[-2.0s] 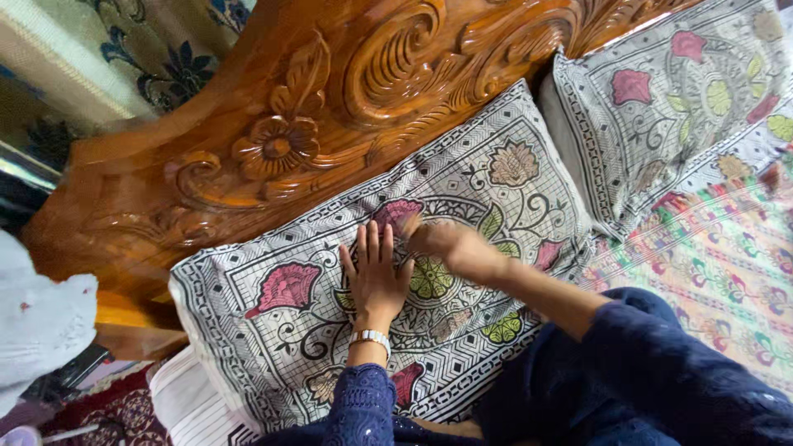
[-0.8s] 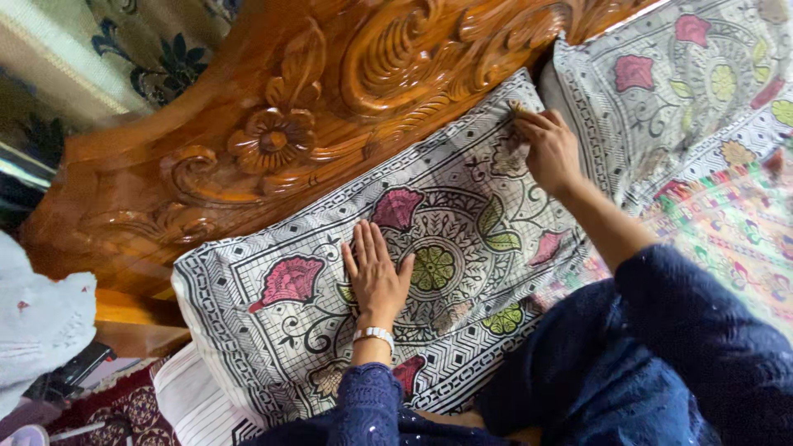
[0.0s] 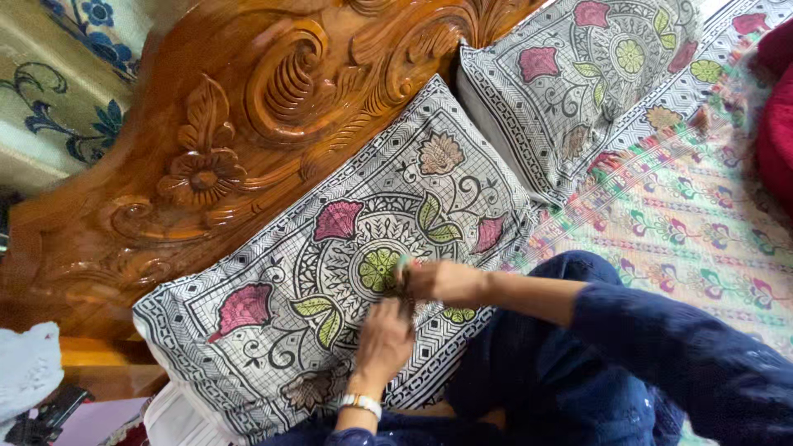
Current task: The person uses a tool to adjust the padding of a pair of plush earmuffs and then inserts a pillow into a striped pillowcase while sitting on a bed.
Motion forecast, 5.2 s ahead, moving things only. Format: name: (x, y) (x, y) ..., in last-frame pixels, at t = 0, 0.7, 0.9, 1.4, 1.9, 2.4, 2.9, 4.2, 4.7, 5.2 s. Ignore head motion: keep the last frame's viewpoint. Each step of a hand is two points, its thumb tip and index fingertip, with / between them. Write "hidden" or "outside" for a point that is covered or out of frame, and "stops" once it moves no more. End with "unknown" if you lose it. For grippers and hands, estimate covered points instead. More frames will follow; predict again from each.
small wooden brush with green bristles: (403, 274) (561, 194) (666, 182) (682, 173) (749, 152) outside outside (669, 24) (540, 70) (572, 48)
left hand: (399, 322)/(396, 307) (426, 314)/(415, 296) (493, 259)/(478, 235) (550, 183)/(535, 166) (530, 138)/(520, 120) (518, 68)/(503, 10) (534, 105)/(505, 56) (533, 112)/(508, 89) (538, 107)/(517, 81) (535, 111)/(512, 86)
right hand: (440, 273)/(413, 276) (569, 193)/(564, 194) (663, 183)/(646, 177) (702, 164)/(677, 163) (764, 147)/(750, 133) (588, 18)/outside outside (677, 29)/(656, 19) (559, 74)/(548, 72) (590, 48)/(579, 52)

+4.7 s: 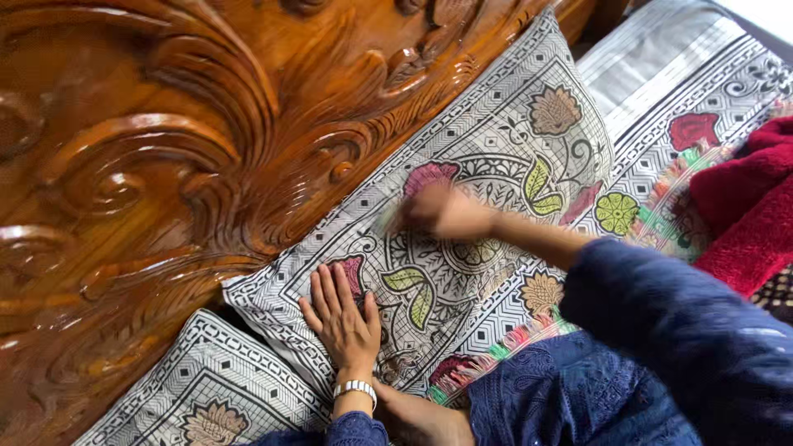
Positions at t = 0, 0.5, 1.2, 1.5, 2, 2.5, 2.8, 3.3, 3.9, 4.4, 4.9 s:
small wooden brush with green bristles: (392, 219) (415, 211) (347, 265) (379, 238) (446, 164) (418, 202) (533, 141) (368, 255) (426, 251) (531, 180) (368, 286)
left hand: (369, 293)/(335, 264) (364, 298)/(330, 270) (367, 302)/(334, 273) (369, 304)/(335, 274) (370, 301)/(338, 272) (367, 301)/(334, 272) (367, 299)/(334, 270) (370, 296)/(338, 267) (364, 301)/(333, 272) (362, 302)/(333, 274) (370, 328)/(339, 288)
right hand: (418, 223)/(403, 221) (438, 212)/(426, 213) (367, 270)/(346, 271) (390, 248)/(372, 246) (468, 178)/(444, 166) (430, 206)/(414, 208) (525, 141)/(523, 132) (372, 265)/(364, 267) (433, 249)/(420, 256) (531, 173)/(522, 184) (388, 303)/(362, 298)

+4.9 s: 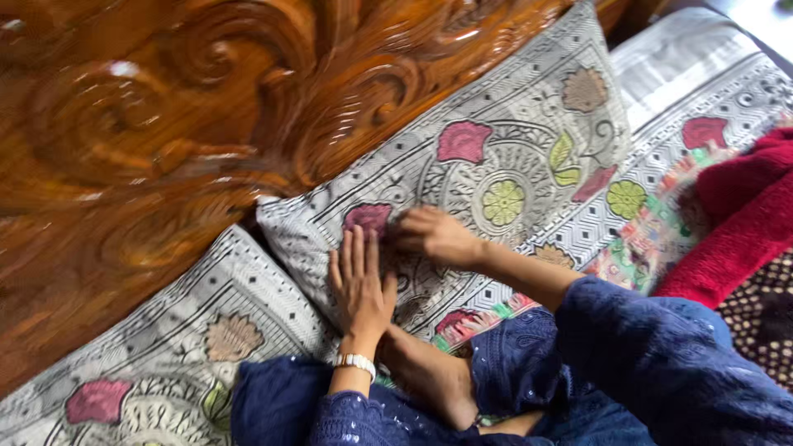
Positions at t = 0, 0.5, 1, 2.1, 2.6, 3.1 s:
small wooden brush with green bristles: (398, 232) (395, 229) (385, 239) (377, 233) (453, 245) (564, 152)
left hand: (393, 274)/(369, 231) (382, 234)/(384, 217) (381, 238)/(382, 232) (364, 222)/(368, 213) (357, 247)/(337, 213) (353, 298)/(308, 298)
right hand: (415, 250)/(390, 242) (421, 219)/(402, 196) (409, 220)/(400, 185) (388, 245)/(370, 216) (474, 263)/(460, 259) (561, 143)/(578, 145)

